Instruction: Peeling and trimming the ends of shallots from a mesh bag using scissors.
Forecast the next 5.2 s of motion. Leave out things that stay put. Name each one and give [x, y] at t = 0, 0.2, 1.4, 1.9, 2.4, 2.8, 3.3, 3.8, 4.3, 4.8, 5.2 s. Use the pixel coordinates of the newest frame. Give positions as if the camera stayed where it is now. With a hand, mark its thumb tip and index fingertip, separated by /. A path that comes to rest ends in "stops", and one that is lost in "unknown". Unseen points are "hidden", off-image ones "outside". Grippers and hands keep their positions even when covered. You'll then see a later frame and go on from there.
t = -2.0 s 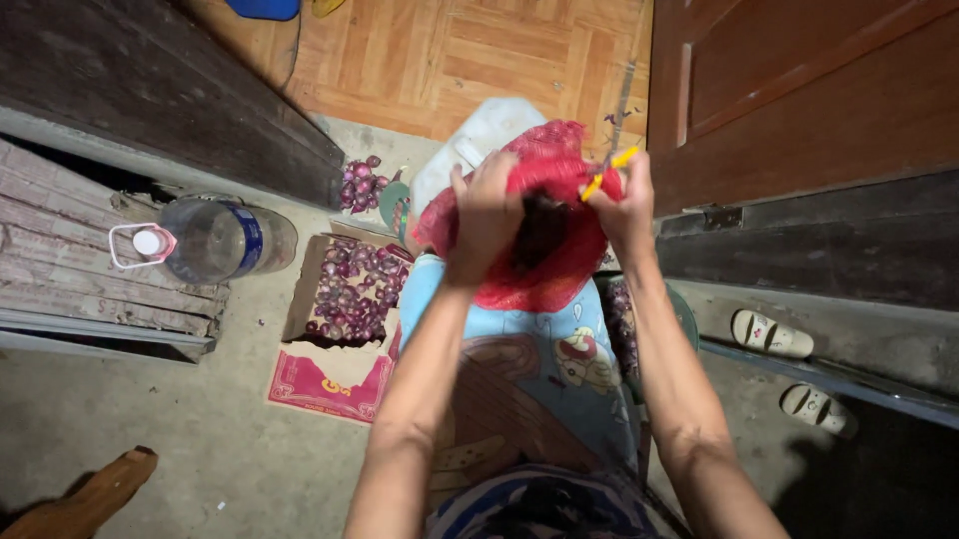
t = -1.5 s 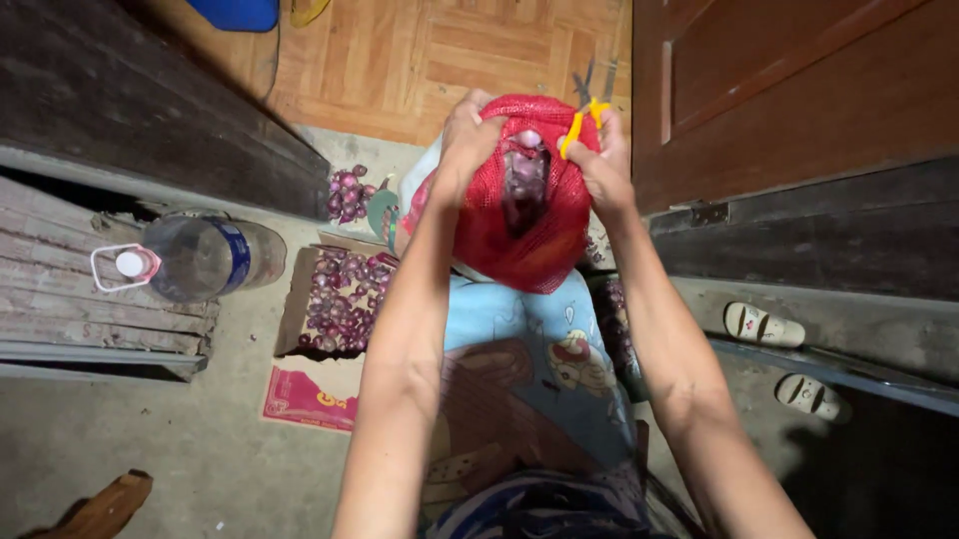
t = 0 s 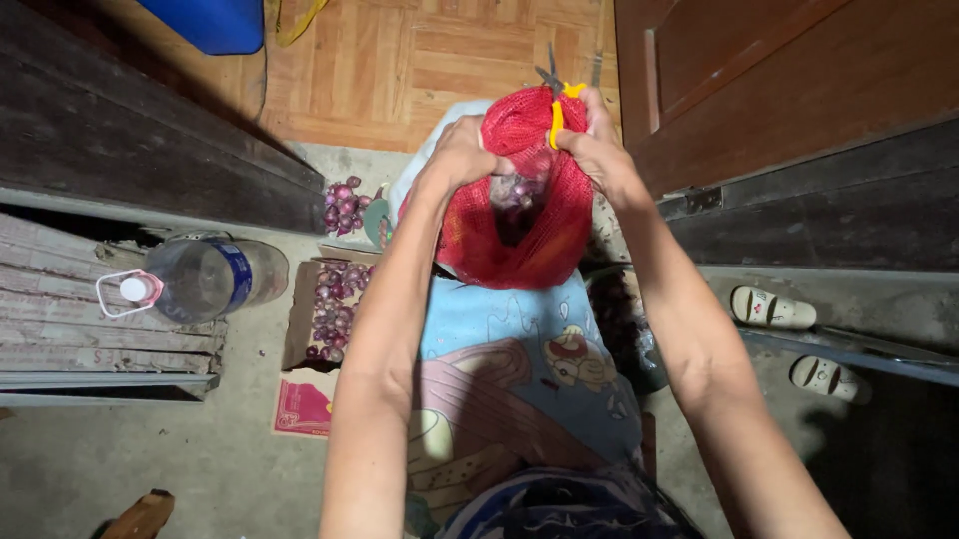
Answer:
red mesh bag of shallots: [517, 190] [516, 189] [514, 191] [503, 195] [499, 196] [496, 201] [492, 202] [496, 213] stops
yellow-handled scissors: [559, 93] [559, 88] [543, 106] [543, 122] [588, 124] [585, 131] [627, 167] [623, 298] [624, 365] [692, 421] [710, 424]
purple shallot: hidden hidden hidden hidden hidden hidden hidden [503, 208] [571, 306] [665, 375] [717, 414]
left hand: [511, 166]/[508, 122] [512, 150]/[499, 129] [506, 153]/[476, 94] [466, 213]/[475, 180] [501, 186]/[513, 163] [482, 189]/[503, 170] [497, 233]/[510, 204] [498, 213]/[499, 185] [566, 312]/[577, 284] [670, 382]/[676, 364] [707, 413]/[717, 392]
right hand: [556, 132]/[562, 89] [555, 128]/[560, 88] [535, 145]/[535, 103] [542, 153]/[561, 120] [558, 153]/[578, 132] [565, 162]/[584, 136] [602, 202]/[625, 187] [615, 321]/[625, 300] [617, 401]/[660, 377] [677, 460]/[695, 430] [712, 465]/[694, 454]

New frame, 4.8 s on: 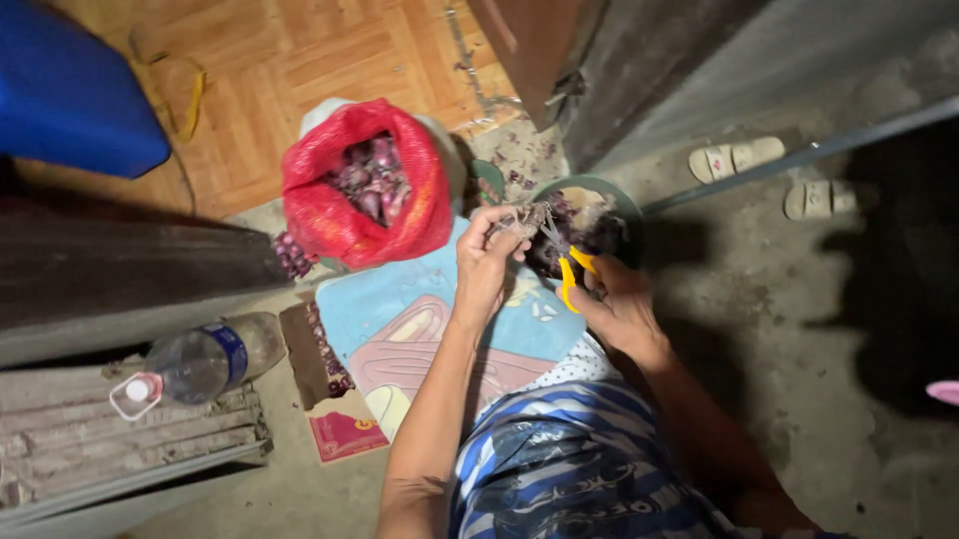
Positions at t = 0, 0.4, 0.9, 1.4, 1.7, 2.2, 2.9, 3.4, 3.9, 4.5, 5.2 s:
yellow-handled scissors: [566, 255] [622, 257] [647, 276] [635, 286] [624, 275] [622, 283] [633, 279] [645, 279] [638, 282] [637, 284] [657, 243]
purple shallot: [512, 226] [581, 236] [587, 235] [575, 233] [590, 247] [596, 245] [600, 248] [600, 254] [600, 252] [605, 257] [578, 248]
left hand: [518, 229]/[517, 212] [568, 240]/[574, 219] [582, 247]/[583, 216] [566, 243]/[566, 216] [586, 255]/[588, 225] [586, 251]/[588, 223] [588, 252]/[596, 221] [597, 270]/[595, 224] [598, 270]/[600, 233] [594, 260]/[604, 235] [563, 247]/[571, 242]
right hand: [566, 293]/[578, 262] [639, 292]/[624, 292] [646, 311]/[655, 308] [638, 332]/[646, 286] [625, 318]/[628, 284] [631, 316]/[629, 329] [644, 324]/[662, 282] [651, 317]/[651, 314] [649, 322]/[662, 318] [640, 326]/[652, 292] [663, 269]/[658, 283]

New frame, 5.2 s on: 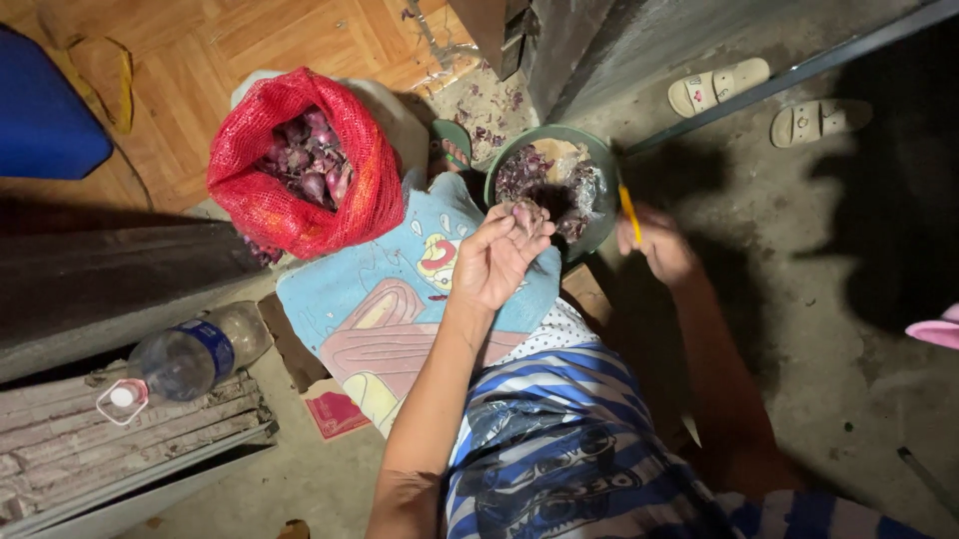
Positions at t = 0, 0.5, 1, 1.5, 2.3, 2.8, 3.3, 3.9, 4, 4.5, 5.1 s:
yellow-handled scissors: [625, 196] [596, 237] [589, 212] [549, 237] [565, 237] [569, 245] [576, 244] [607, 199] [616, 227] [637, 244] [606, 243]
purple shallot: [526, 219] [510, 214] [503, 207] [497, 218] [514, 224] [513, 226] [509, 226] [486, 236] [473, 243] [470, 243] [488, 245]
left hand: [509, 220]/[519, 213] [491, 213]/[507, 210] [500, 231]/[489, 191] [505, 243]/[477, 214] [508, 241]/[502, 197] [506, 238]/[510, 200] [510, 245]/[497, 201] [484, 251]/[478, 220] [471, 257]/[465, 227] [469, 254]/[462, 229] [485, 258]/[479, 232]
right hand: [633, 224]/[630, 239] [591, 243]/[613, 240] [594, 241]/[610, 241] [565, 282]/[571, 234] [584, 276]/[601, 263] [587, 283]/[589, 248] [594, 281]/[616, 261] [603, 231]/[635, 209] [610, 234]/[640, 217] [619, 243]/[644, 251] [618, 235]/[624, 257]

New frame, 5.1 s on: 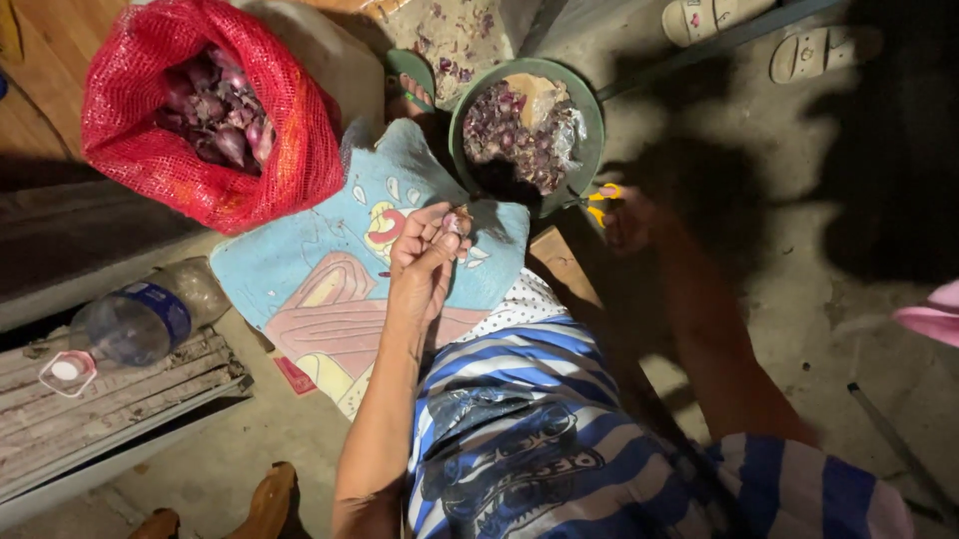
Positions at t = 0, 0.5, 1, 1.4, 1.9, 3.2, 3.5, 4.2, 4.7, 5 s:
yellow-handled scissors: [589, 201] [590, 216] [586, 211] [577, 204] [594, 210] hidden hidden [375, 199] [452, 216] [443, 226]
purple shallot: [456, 223] [453, 225] [450, 227] [435, 228] [410, 251] [200, 220] [201, 204] hidden hidden hidden
left hand: [453, 238]/[446, 208] [450, 238]/[445, 209] [443, 239]/[439, 211] [429, 238]/[427, 211] [398, 269]/[402, 230] [209, 222]/[187, 217] [193, 205]/[196, 202] [192, 196]/[186, 180] [265, 188]/[224, 174] [263, 189]/[248, 177]
right hand: [602, 191]/[607, 216] [622, 224]/[614, 242] [655, 276]/[649, 297] [682, 320]/[679, 343] [638, 235]/[647, 255] unknown

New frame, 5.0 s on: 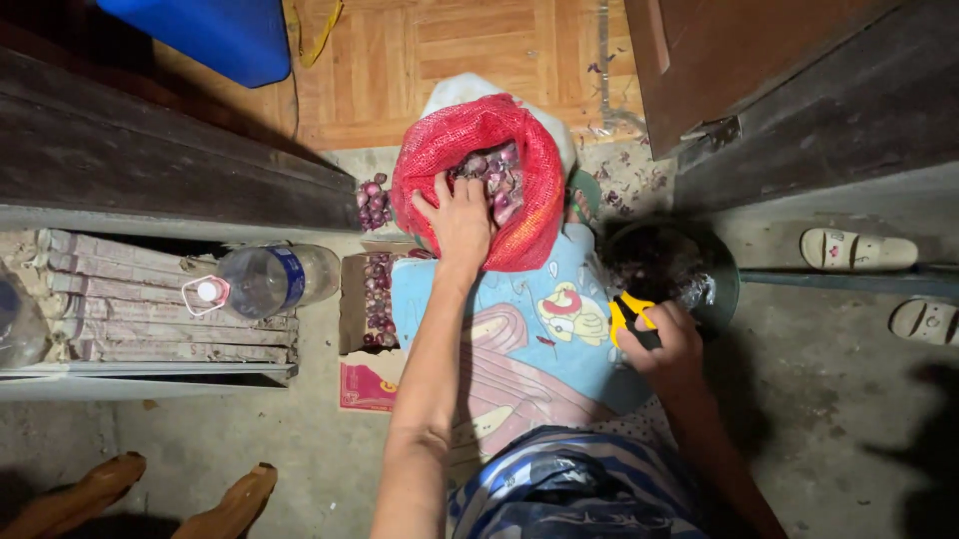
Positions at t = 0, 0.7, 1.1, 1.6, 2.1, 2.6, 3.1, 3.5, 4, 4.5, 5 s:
yellow-handled scissors: [619, 299] [660, 323] [713, 353] [712, 368] [718, 382] [719, 370] [695, 371] [698, 370] [704, 370] [703, 353] [669, 342]
purple shallot: hidden [580, 237] [688, 304] [715, 322] [706, 318] [709, 333] [693, 323] [696, 324] [695, 329] [492, 310] hidden
left hand: [480, 203]/[475, 189] [575, 245]/[575, 216] [675, 288]/[679, 282] [711, 337]/[720, 296] [697, 319]/[712, 294] [703, 335]/[703, 303] [686, 326]/[688, 298] [690, 337]/[692, 295] [694, 344]/[690, 291] [500, 319]/[490, 300] [440, 259]/[443, 251]
right hand: [621, 331]/[637, 329] [663, 352]/[682, 342] [707, 398]/[739, 366] [711, 405]/[704, 409] [716, 420]/[731, 410] [707, 410]/[727, 405] [691, 403]/[682, 412] [693, 402]/[687, 409] [698, 401]/[691, 407] [692, 381]/[690, 390] [668, 369]/[670, 375]

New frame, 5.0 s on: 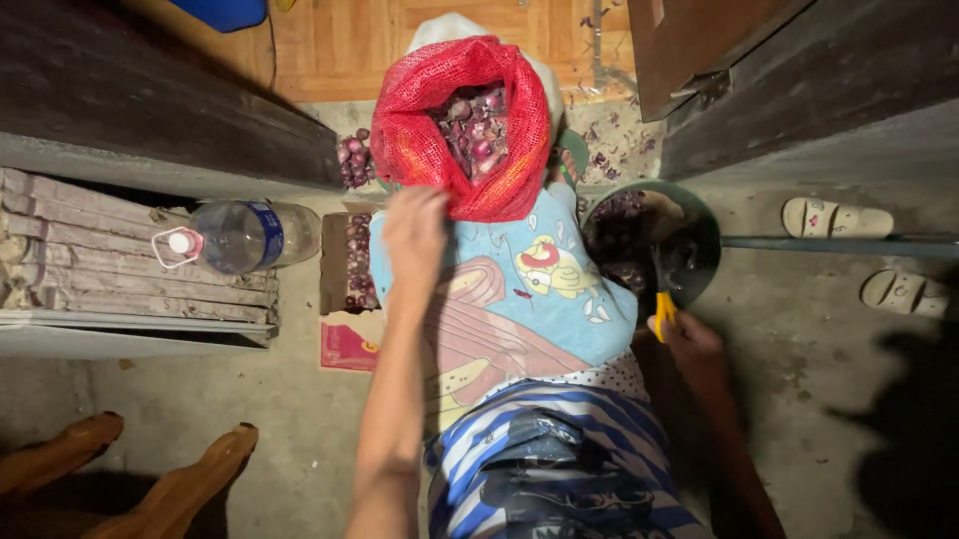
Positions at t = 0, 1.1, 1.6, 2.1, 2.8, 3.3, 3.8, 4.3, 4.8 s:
yellow-handled scissors: [662, 296] [651, 285] [630, 271] [661, 277] [694, 321] [710, 313] [673, 308] [678, 309] [683, 312]
purple shallot: hidden [522, 177] [581, 213] [637, 247] [701, 274] [670, 249] [661, 255] [663, 265] [665, 268]
left hand: [432, 201]/[435, 192] [518, 189]/[523, 171] [584, 237]/[579, 204] [637, 259]/[639, 235] [692, 289]/[705, 259] [657, 254]/[671, 243] [645, 254]/[648, 251] [651, 263]/[660, 248] [656, 262]/[660, 255]
right hand: [660, 323]/[661, 330] [649, 316]/[662, 319] [632, 314]/[649, 291] [650, 322]/[663, 299] [680, 352]/[674, 350] [686, 341]/[689, 346] [656, 343]/[681, 333] [667, 340]/[677, 345] [668, 346]/[694, 353]

